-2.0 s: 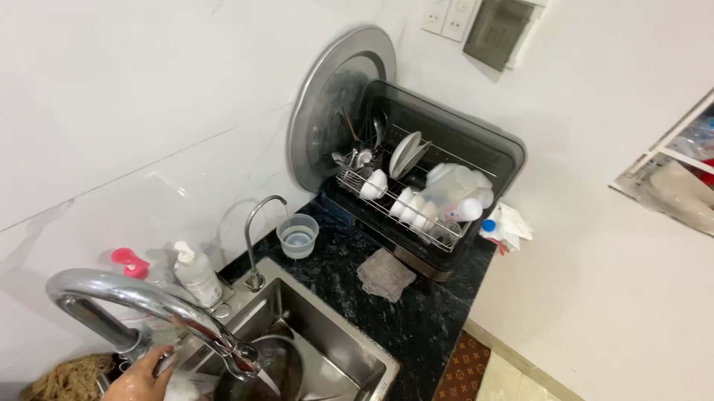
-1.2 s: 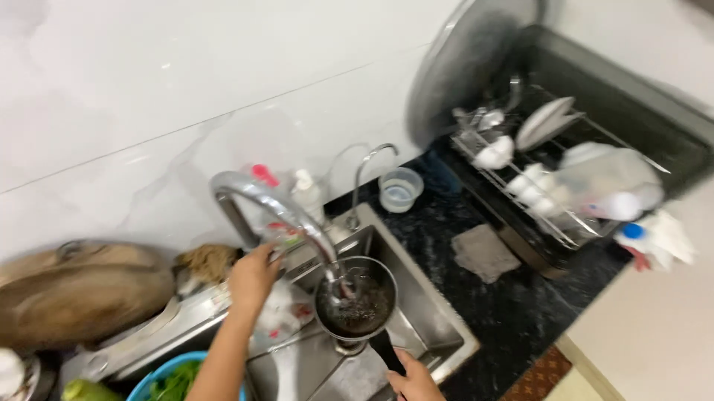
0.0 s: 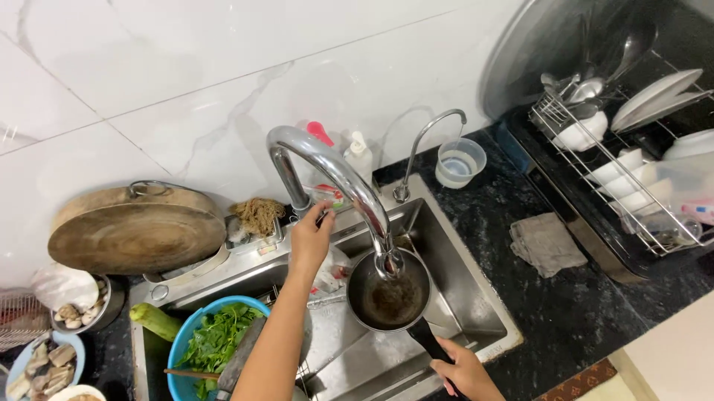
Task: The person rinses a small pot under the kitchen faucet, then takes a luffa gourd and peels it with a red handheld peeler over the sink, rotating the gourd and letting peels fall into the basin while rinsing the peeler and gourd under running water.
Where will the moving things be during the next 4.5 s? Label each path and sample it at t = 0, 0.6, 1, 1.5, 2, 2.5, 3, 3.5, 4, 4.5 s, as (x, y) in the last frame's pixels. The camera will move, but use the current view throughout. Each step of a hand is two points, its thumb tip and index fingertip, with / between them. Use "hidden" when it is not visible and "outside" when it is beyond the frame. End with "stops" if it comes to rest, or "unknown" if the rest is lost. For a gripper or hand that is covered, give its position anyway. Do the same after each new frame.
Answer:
small copper-pink pot with black handle: (389, 290) (383, 286) (400, 311) (389, 301) stops
metal spoon: hidden hidden hidden hidden (383, 326) hidden hidden hidden hidden (347, 285)
left hand: (333, 215)/(328, 203) (424, 259)/(424, 275) (405, 267)/(405, 268) (396, 284)/(395, 287) (389, 284)/(396, 284) (397, 303)/(386, 281) (396, 296)/(389, 277) (397, 289)/(395, 266) (392, 286)/(392, 289) (354, 291)/(356, 284)
right hand: (433, 361)/(429, 339) (420, 353)/(425, 339) (416, 362)/(422, 345) (402, 293)/(399, 298) (386, 252)/(387, 245) (394, 192)/(396, 184) (396, 189)/(398, 188) (390, 187)/(389, 184) (324, 233)/(316, 224) (402, 318)/(420, 331)

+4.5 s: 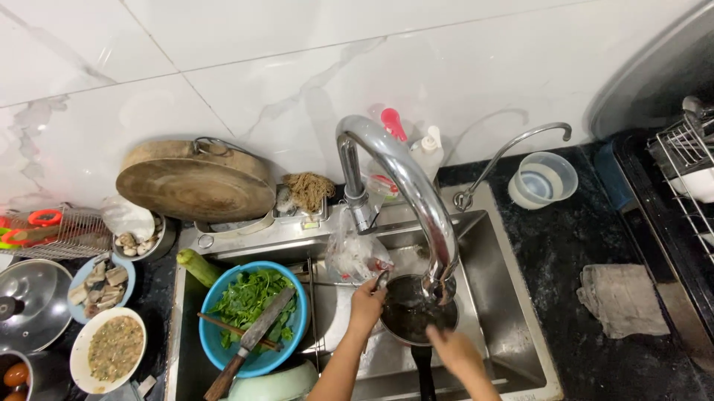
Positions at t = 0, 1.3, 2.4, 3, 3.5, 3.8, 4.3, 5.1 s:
small copper-pink pot with black handle: (418, 310) (447, 295) (423, 315) (417, 316) (432, 310) (443, 298) (445, 299) (409, 293)
metal spoon: (378, 282) (370, 221) (374, 237) (384, 209) (364, 259) (342, 282) (356, 275) (346, 264)
left hand: (384, 289)/(388, 283) (377, 233)/(372, 207) (383, 240)/(380, 227) (386, 216)/(380, 208) (369, 260)/(366, 253) (345, 287)/(345, 283) (361, 283)/(362, 281) (348, 274)/(355, 268)
right hand: (427, 330)/(442, 348) (490, 369)/(493, 356) (454, 388)/(451, 381) (452, 390)/(451, 383) (465, 392)/(463, 378) (473, 381)/(466, 375) (483, 381)/(487, 367) (447, 390)/(442, 369)

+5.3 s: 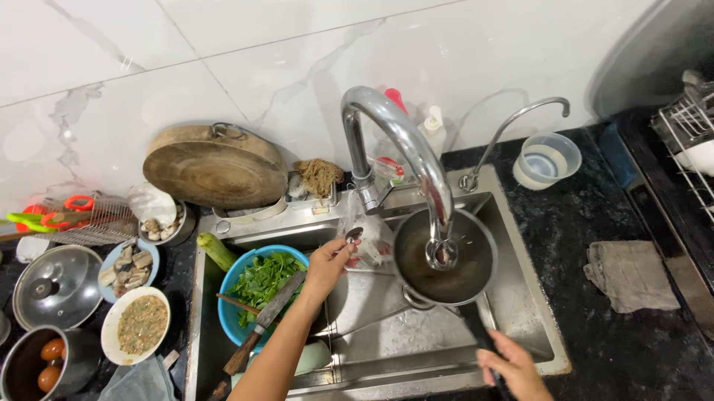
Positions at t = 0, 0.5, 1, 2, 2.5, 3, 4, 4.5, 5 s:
small copper-pink pot with black handle: (444, 257) (407, 296) (439, 281) (427, 279) (430, 287) (421, 285) (457, 264) (408, 286) (409, 295)
metal spoon: (348, 239) (347, 245) (353, 244) (393, 233) (397, 219) (400, 206) (385, 220) (376, 255) (376, 291)
left hand: (352, 248)/(358, 246) (348, 253)/(355, 250) (355, 253)/(363, 251) (406, 238)/(401, 224) (458, 275)/(443, 279) (402, 212)/(399, 205) (386, 227)/(385, 219) (373, 261)/(376, 251) (369, 297)/(373, 290)
right hand: (481, 355)/(477, 332) (455, 380)/(458, 340) (474, 371)/(483, 332) (461, 361)/(456, 346) (463, 366)/(459, 352) (460, 366)/(456, 353) (487, 347)/(492, 329) (457, 382)/(457, 336) (458, 382)/(455, 336)

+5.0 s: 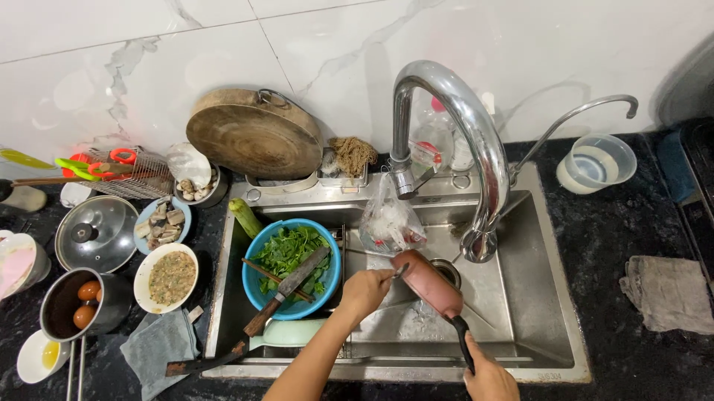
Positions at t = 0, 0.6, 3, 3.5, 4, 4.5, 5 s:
small copper-pink pot with black handle: (427, 283) (397, 290) hidden hidden hidden (380, 291) (385, 284)
metal spoon: (396, 274) (374, 290) (124, 335) (118, 336) (107, 342) stops
left hand: (389, 279)/(393, 273) (370, 301)/(374, 289) (129, 336)/(128, 328) (136, 345)/(119, 347) (162, 328)/(143, 319) (275, 313)/(267, 297) (327, 339)/(326, 320)
right hand: (466, 374)/(470, 329) (436, 367)/(428, 326) unknown

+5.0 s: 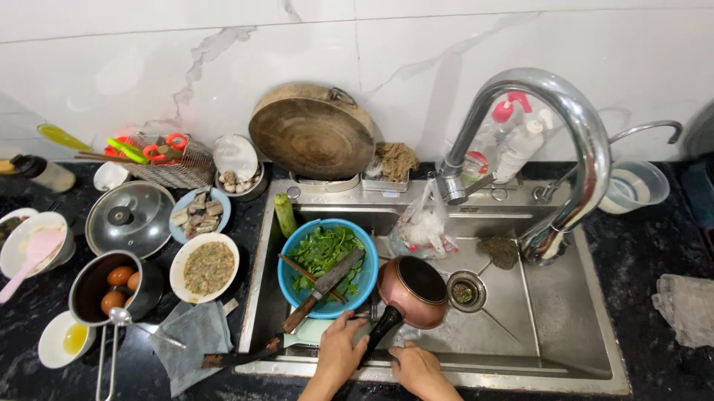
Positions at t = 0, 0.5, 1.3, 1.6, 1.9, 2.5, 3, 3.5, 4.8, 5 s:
left hand: (366, 340)/(364, 321) (406, 346)/(402, 323) (479, 204)/(477, 193) (484, 185)/(479, 182) (484, 247)/(485, 243) (476, 251)/(483, 254) (482, 214)/(481, 198) (475, 232)/(479, 232) (484, 210)/(485, 209) (495, 309)/(488, 293)
right hand: (396, 364)/(393, 352) (465, 343)/(468, 323) (537, 284)/(526, 290) (531, 248)/(520, 254) (494, 268)/(489, 248) (478, 257)/(479, 246) (506, 262)/(511, 247) (495, 270)/(486, 269) (507, 271)/(503, 277) (496, 322)/(490, 308)

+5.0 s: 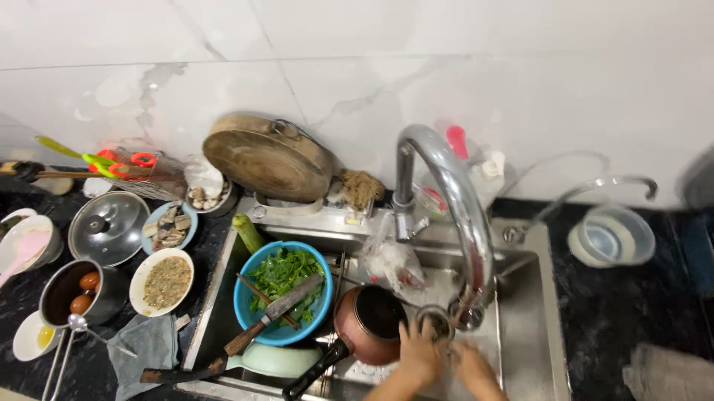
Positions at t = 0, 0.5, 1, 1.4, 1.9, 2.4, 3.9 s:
green luffa gourd: (249, 234) (249, 234) (249, 234) (249, 234) (249, 234) (247, 225) (194, 218)
kitchen knife with wooden handle: (276, 311) (276, 311) (276, 311) (276, 311) (276, 311) (285, 307) (301, 326)
left hand: (444, 351)/(442, 331) (443, 356)/(446, 342) (431, 370)/(441, 358) (358, 375)/(382, 367) (259, 261)/(252, 235) (251, 240)/(237, 214) (182, 210)/(179, 189)
right hand: (460, 357)/(456, 342) (473, 355)/(467, 339) (491, 343)/(480, 333) (451, 351)/(448, 342) (407, 333)/(414, 320) (273, 324)/(280, 305) (309, 364)/(312, 333)

